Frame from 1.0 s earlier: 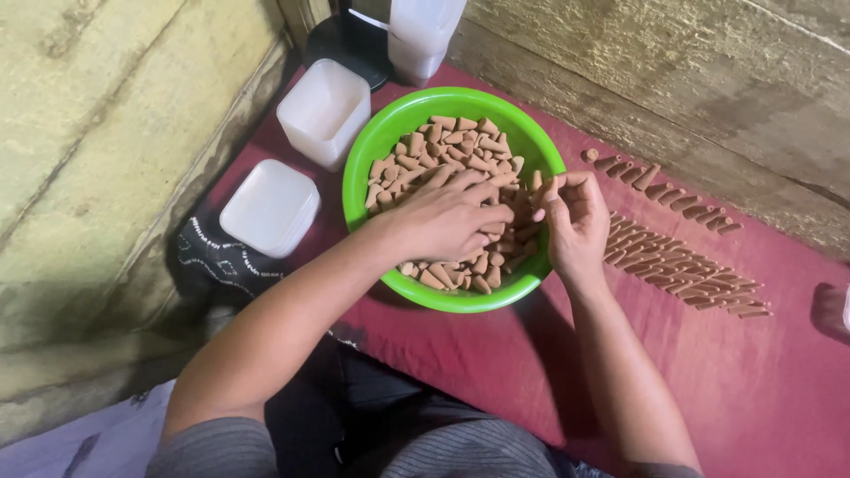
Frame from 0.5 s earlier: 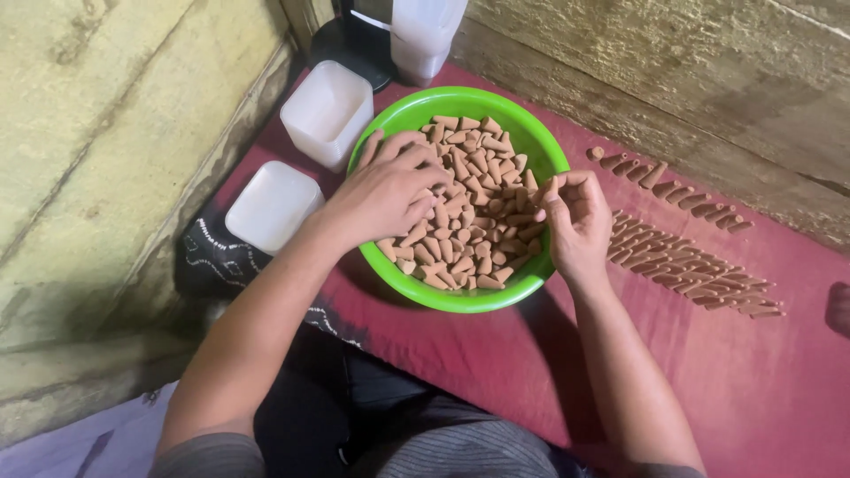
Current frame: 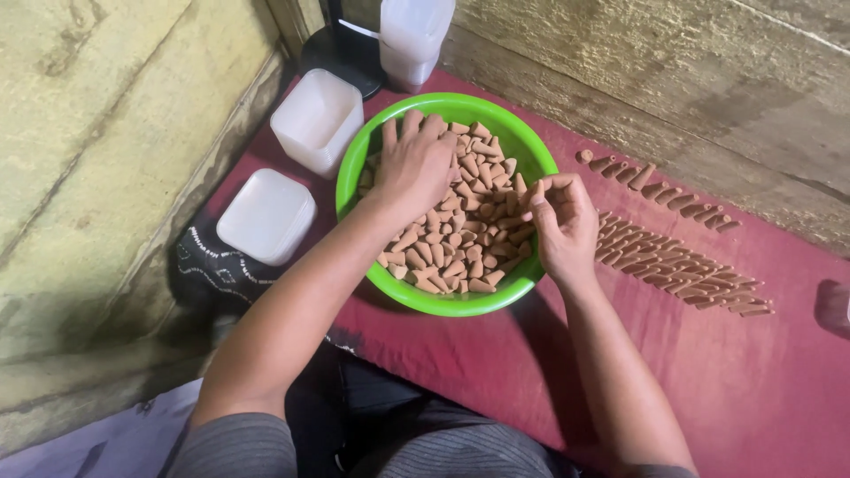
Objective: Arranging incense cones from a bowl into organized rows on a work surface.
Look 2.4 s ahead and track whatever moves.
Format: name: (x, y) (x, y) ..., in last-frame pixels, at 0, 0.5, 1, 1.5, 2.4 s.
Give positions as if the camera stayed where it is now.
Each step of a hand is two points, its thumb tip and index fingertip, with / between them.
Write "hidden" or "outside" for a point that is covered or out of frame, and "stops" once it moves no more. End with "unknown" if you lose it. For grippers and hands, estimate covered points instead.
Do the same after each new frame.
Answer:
brown incense cone: (521, 186) (530, 184) (520, 186) (518, 188) (595, 339)
brown incense cone: hidden (488, 169) (509, 188) (509, 189) (431, 280)
left hand: (453, 175)/(449, 153) (486, 181)/(492, 167) (505, 189)/(515, 178) (507, 190)/(517, 183) (427, 287)/(426, 264)
right hand: (536, 192)/(536, 187) (533, 190)/(534, 175) (528, 193)/(531, 177) (528, 193)/(535, 177) (596, 345)/(592, 337)

